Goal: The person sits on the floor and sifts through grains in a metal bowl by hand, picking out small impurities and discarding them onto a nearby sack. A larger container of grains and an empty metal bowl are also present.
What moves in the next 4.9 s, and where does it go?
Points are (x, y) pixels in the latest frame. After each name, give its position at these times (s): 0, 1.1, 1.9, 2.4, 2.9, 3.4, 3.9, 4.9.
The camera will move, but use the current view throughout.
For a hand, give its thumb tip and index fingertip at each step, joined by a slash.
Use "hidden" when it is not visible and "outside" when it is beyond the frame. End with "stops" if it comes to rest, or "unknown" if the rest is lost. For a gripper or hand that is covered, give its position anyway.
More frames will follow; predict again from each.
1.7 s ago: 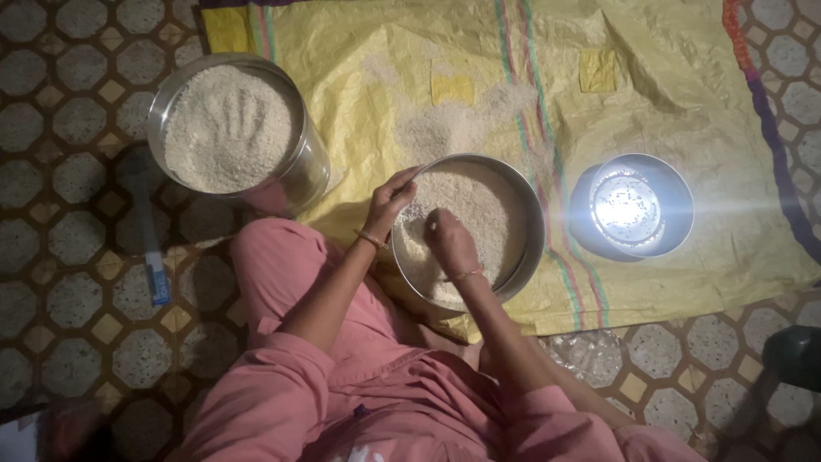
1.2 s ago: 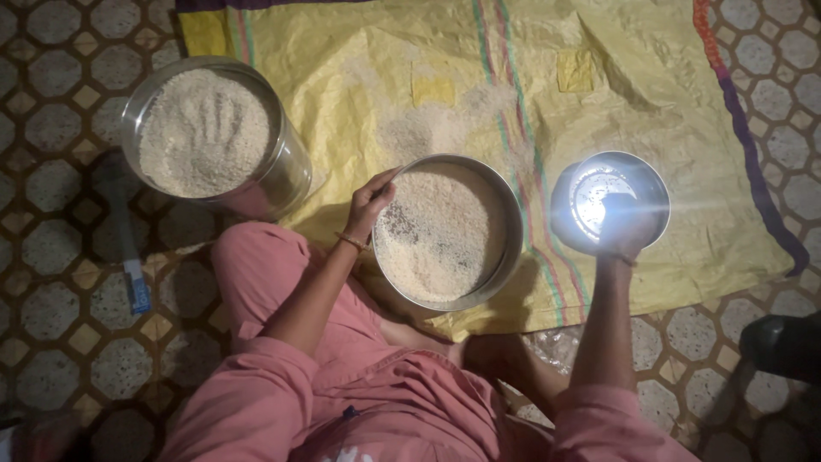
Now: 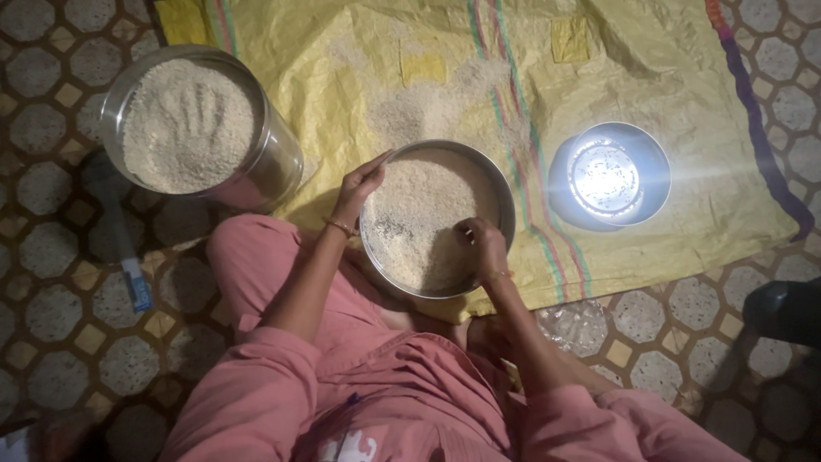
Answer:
right hand: (461, 234)/(459, 229) (434, 245)/(422, 234) (396, 249)/(394, 255) (390, 248)/(389, 252) (376, 191)/(382, 188) (412, 210)/(410, 203) (408, 246)/(402, 243) (449, 240)/(450, 239)

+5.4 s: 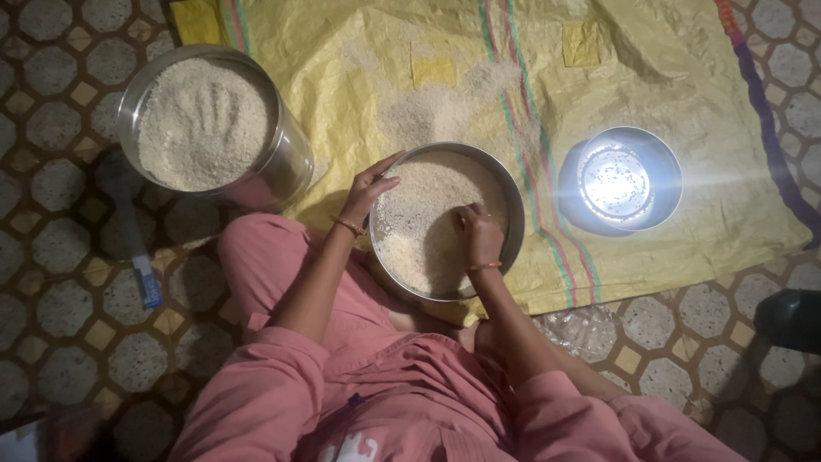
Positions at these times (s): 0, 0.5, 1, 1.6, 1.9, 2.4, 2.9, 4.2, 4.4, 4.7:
right hand: (458, 216)/(455, 213) (477, 220)/(477, 220) (458, 220)/(460, 216) (595, 177)/(603, 176) (638, 168)/(650, 165) (443, 229)/(438, 227) (409, 218)/(401, 218) (432, 205)/(429, 200) (427, 206)/(425, 204) (411, 202)/(403, 183)

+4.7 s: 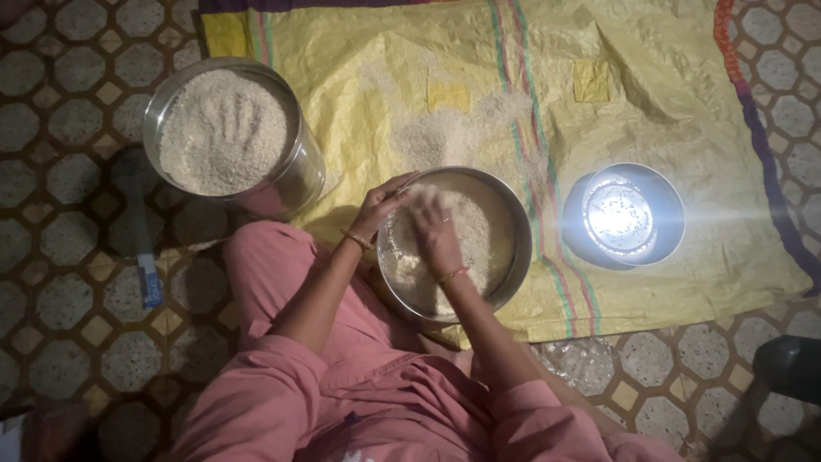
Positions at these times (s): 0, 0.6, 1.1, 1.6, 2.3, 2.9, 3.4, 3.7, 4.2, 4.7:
right hand: (417, 220)/(411, 202) (478, 219)/(476, 218) (485, 204)/(485, 201) (472, 224)/(467, 213) (485, 233)/(482, 223) (417, 238)/(412, 227) (442, 243)/(441, 232) (471, 220)/(469, 211) (476, 190)/(477, 189) (484, 204)/(492, 203)

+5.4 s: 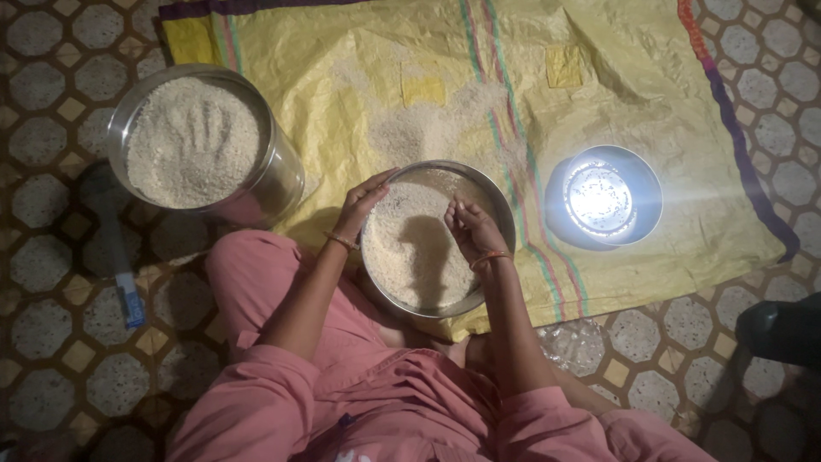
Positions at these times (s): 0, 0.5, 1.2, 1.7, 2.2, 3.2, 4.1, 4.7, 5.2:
right hand: (462, 205)/(455, 197) (464, 203)/(465, 201) (471, 203)/(479, 203) (446, 251)/(443, 245) (454, 237)/(447, 235) (444, 238)/(441, 238) (594, 207)/(604, 192) (440, 220)/(469, 197) (382, 255)/(374, 232)

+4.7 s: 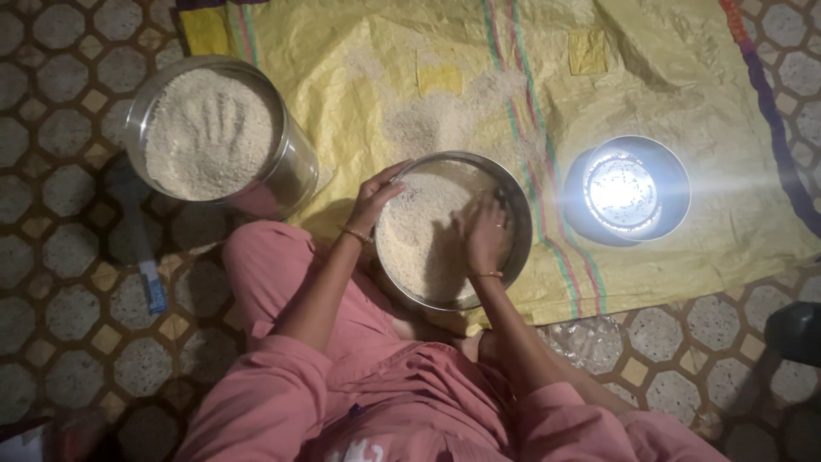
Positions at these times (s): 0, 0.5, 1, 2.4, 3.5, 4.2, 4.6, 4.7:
right hand: (455, 213)/(485, 190) (395, 247)/(387, 224) (458, 233)/(457, 228) (393, 223)/(395, 220) (387, 214)/(394, 211) (403, 199)/(407, 195) (576, 189)/(573, 181) (597, 191)/(596, 185)

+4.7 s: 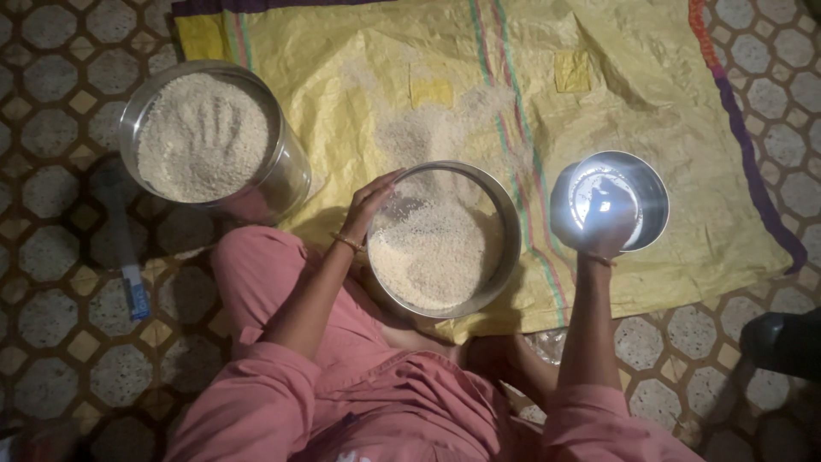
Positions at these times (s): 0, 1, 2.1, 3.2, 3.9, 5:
right hand: (589, 199)/(588, 193) (468, 199)/(467, 203) (424, 257)/(418, 249) (437, 259)/(436, 261) (425, 259)/(419, 258) (440, 251)/(435, 245)

